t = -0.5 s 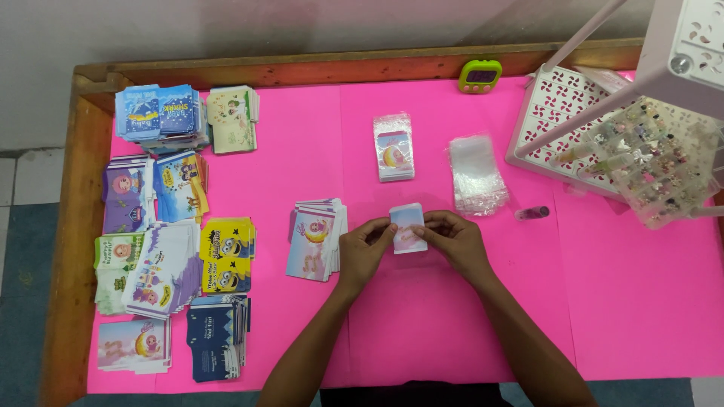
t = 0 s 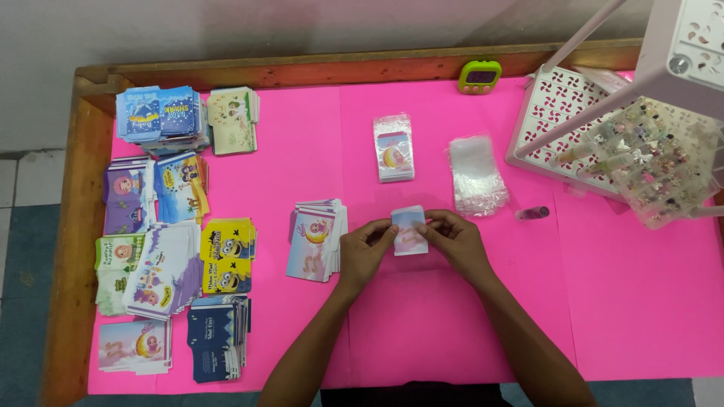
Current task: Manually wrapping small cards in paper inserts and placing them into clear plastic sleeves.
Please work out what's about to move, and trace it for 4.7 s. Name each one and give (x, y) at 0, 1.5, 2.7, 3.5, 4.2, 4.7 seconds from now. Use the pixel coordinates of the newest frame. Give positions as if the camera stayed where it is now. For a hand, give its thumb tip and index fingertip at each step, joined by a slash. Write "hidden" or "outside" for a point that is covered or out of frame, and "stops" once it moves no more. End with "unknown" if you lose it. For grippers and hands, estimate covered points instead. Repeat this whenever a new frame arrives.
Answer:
small pastel cartoon paper envelope: (409, 231) (414, 231) (409, 262) (408, 233) (405, 260) (392, 244)
left hand: (395, 226)/(394, 222) (403, 231)/(404, 230) (401, 236)/(401, 238) (424, 265)/(418, 245) (400, 236)/(401, 237) (377, 222)/(378, 223)
right hand: (418, 229)/(421, 217) (424, 220)/(419, 213) (413, 243)/(412, 250) (417, 227)/(411, 228) (405, 243)/(402, 245) (416, 242)/(418, 249)

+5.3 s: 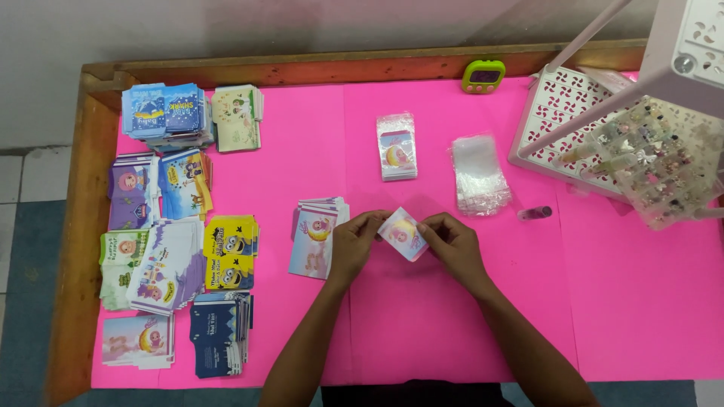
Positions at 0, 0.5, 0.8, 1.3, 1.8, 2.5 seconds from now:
small pastel cartoon paper envelope: (404, 234) (412, 240) (414, 248) (414, 255) (400, 247) (418, 235)
left hand: (381, 215)/(389, 214) (397, 224)/(397, 218) (400, 226)/(403, 225) (403, 229)/(405, 230) (389, 221)/(392, 224) (406, 232)/(395, 209)
right hand: (420, 228)/(419, 226) (415, 233)/(416, 229) (412, 235)/(410, 233) (411, 236)/(409, 237) (416, 236)/(415, 241) (467, 196)/(479, 181)

